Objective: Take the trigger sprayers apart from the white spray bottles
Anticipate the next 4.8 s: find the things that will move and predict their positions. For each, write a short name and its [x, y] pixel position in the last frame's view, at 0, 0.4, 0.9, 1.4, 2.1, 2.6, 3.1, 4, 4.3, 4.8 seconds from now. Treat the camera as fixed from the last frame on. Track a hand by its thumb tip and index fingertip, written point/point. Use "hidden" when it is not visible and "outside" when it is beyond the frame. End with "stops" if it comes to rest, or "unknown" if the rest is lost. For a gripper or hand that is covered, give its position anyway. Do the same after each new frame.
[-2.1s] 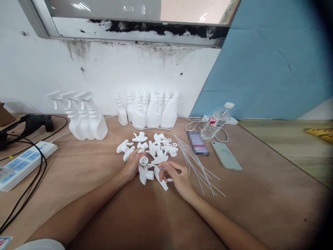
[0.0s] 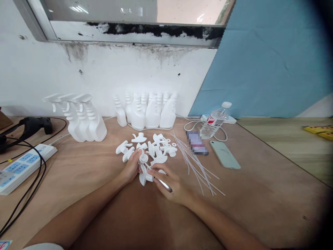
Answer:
clear-handled screwdriver: [160, 182] [163, 187] [172, 188] [181, 152] [188, 150] [191, 150] [192, 152] [192, 154] [177, 140] [214, 119]
white trigger sprayer head: [143, 159] [145, 158] [147, 161] [146, 161] [146, 162] [142, 167] [137, 170] stops
white spray bottle: [97, 126] [97, 126] [97, 126] [97, 126] [97, 126] [97, 126] [97, 126] [108, 146] [143, 178] [168, 144]
white trigger sprayer head: [84, 99] [84, 99] [84, 99] [84, 99] [84, 99] [84, 99] [80, 98] [106, 106] [149, 127] [195, 117]
left hand: [142, 149]/[145, 157] [146, 153]/[148, 159] [146, 152]/[147, 158] [146, 154]/[148, 159] [149, 163]/[149, 157] [149, 164]/[149, 166] [82, 101]/[69, 88] [97, 100]/[90, 95] [137, 121]/[129, 114] [170, 165]/[165, 134]
right hand: [158, 179]/[149, 172] [154, 178]/[147, 171] [161, 174]/[154, 165] [176, 148]/[172, 142] [180, 144]/[174, 140] [183, 144]/[175, 142] [184, 144]/[176, 144] [183, 143]/[174, 148] [153, 151]/[154, 139] [181, 118]/[184, 117]

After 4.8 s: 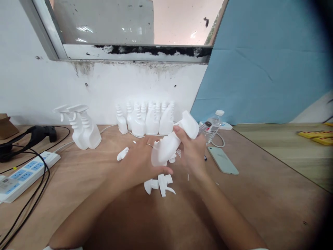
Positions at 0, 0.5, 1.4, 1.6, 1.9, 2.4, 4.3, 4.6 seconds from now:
clear-handled screwdriver: [204, 127] [201, 126] [219, 133] [219, 132] [215, 137] [276, 143] hidden [294, 140]
white spray bottle: [165, 149] [161, 146] [151, 160] [158, 152] [160, 143] [136, 151] [133, 125] [133, 125]
white trigger sprayer head: [188, 125] [185, 124] [196, 119] [196, 118] [191, 122] [257, 116] hidden [268, 108]
thin white dip tube: hidden hidden hidden hidden hidden [179, 135] hidden [212, 125]
left hand: [168, 169]/[163, 140] [158, 162]/[163, 147] [158, 163]/[159, 139] [162, 167]/[157, 140] [159, 156]/[162, 135] [132, 157]/[141, 141] [132, 131]/[130, 135] [133, 134]/[131, 135]
right hand: [175, 126]/[179, 125] [173, 129]/[176, 129] [189, 131]/[188, 126] [188, 128]/[187, 125] [182, 131]/[184, 127] [227, 131]/[234, 120] unknown

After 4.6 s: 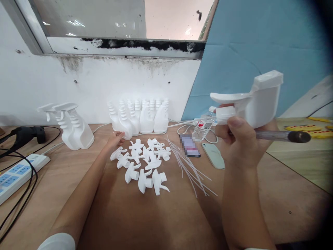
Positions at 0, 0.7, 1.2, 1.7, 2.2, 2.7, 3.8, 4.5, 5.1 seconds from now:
clear-handled screwdriver: [278, 135] [192, 140] [159, 137] [162, 145] [176, 152] [190, 128] [171, 150] [170, 152] [166, 152]
white trigger sprayer head: [255, 103] [171, 127] [145, 137] [148, 137] [147, 138] [112, 122] [130, 140] stops
left hand: [126, 132]/[124, 134] [139, 126]/[138, 121] [149, 142]/[150, 134] [154, 152]/[151, 134] [155, 146]/[149, 135] [127, 123]/[119, 119] [135, 133]/[130, 136] [139, 136]/[134, 137] [137, 136]/[132, 137]
right hand: [228, 116]/[225, 110] [172, 137]/[174, 129] [156, 144]/[155, 136] [160, 144]/[160, 148] [158, 142]/[179, 157] [175, 126]/[191, 141] [154, 149]/[153, 147] [152, 147]/[151, 152] [149, 146]/[148, 153]

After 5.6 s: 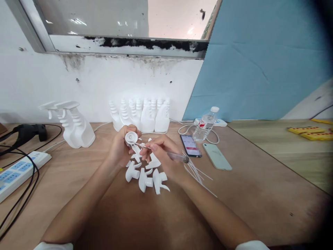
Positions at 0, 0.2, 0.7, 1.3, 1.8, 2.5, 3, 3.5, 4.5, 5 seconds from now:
clear-handled screwdriver: [169, 154] [157, 162] [161, 165] [177, 144] hidden hidden hidden hidden hidden hidden
white trigger sprayer head: [131, 138] [130, 136] [136, 135] [115, 140] [111, 142] [110, 142] [110, 142] [111, 142] [114, 143] [114, 143]
white trigger sprayer head: [69, 106] [69, 106] [69, 106] [69, 106] [69, 106] [69, 106] [69, 106] [69, 106] [67, 106] [76, 104]
mint green phone: [218, 156] [218, 156] [218, 156] [218, 156] [212, 156] [213, 155] [213, 154] [213, 154] [211, 151] [210, 152]
left hand: [136, 130]/[132, 136] [133, 127]/[130, 134] [137, 122]/[136, 135] [117, 136]/[117, 139] [111, 139]/[112, 140] [111, 139]/[112, 141] [111, 139]/[112, 141] [113, 140]/[112, 140] [88, 141]/[74, 137] unknown
right hand: [153, 146]/[150, 149] [145, 155]/[141, 154] [149, 150]/[138, 146] [171, 140]/[166, 140] [207, 145]/[222, 144] [205, 152]/[220, 148] [206, 152]/[220, 148] [205, 151]/[219, 149] [204, 149]/[217, 149] [204, 149]/[217, 148]

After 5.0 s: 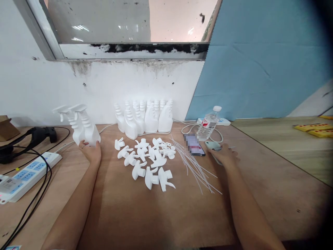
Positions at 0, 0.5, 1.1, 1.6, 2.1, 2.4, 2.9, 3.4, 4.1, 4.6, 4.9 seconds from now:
clear-handled screwdriver: hidden hidden [201, 143] [204, 146] [207, 149] [212, 146] [200, 150] [194, 151] [193, 150] [190, 152] [182, 157]
white trigger sprayer head: [119, 144] [119, 144] [119, 144] [119, 144] [119, 144] [119, 144] [119, 144] [119, 144] [123, 145] [130, 148] [130, 148]
white spray bottle: [95, 132] [98, 132] [150, 138] [151, 145] [127, 147] [106, 123] [110, 124] [113, 124] [118, 122] stops
white trigger sprayer head: [87, 108] [94, 106] [190, 146] [192, 144] [194, 141] [202, 138] [188, 142] [184, 143] [183, 143] [183, 146] [175, 153]
mint green phone: [214, 150] [215, 150] [222, 153] stops
thin white dip tube: hidden hidden hidden hidden [171, 137] [184, 126] [174, 134] [168, 134] [172, 135] [173, 135] [166, 138]
right hand: [208, 148]/[221, 147] [209, 148]/[222, 146] [193, 136]/[180, 144] unknown

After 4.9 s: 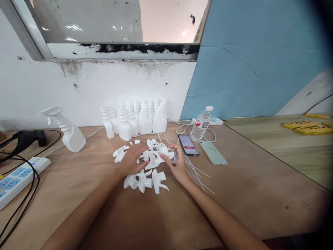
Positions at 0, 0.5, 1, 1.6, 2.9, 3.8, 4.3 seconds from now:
clear-handled screwdriver: [174, 158] [171, 170] [167, 173] [169, 169] [172, 152] [157, 172] [157, 169]
white trigger sprayer head: [167, 154] [153, 161] [150, 167] [153, 162] [138, 147] [140, 157] [141, 158]
thin white dip tube: [159, 139] [159, 142] [165, 147] [167, 145] [168, 141] hidden hidden
left hand: [147, 161]/[149, 149] [145, 163]/[155, 156] [151, 170]/[155, 162] [147, 162]/[155, 161] [142, 150]/[142, 143] [144, 160]/[146, 153] [143, 163]/[147, 155]
right hand: [163, 155]/[170, 148] [163, 161]/[158, 159] [162, 163]/[154, 160] [162, 160]/[158, 159] [169, 151]/[171, 140] [154, 171]/[148, 168] [153, 168]/[149, 167]

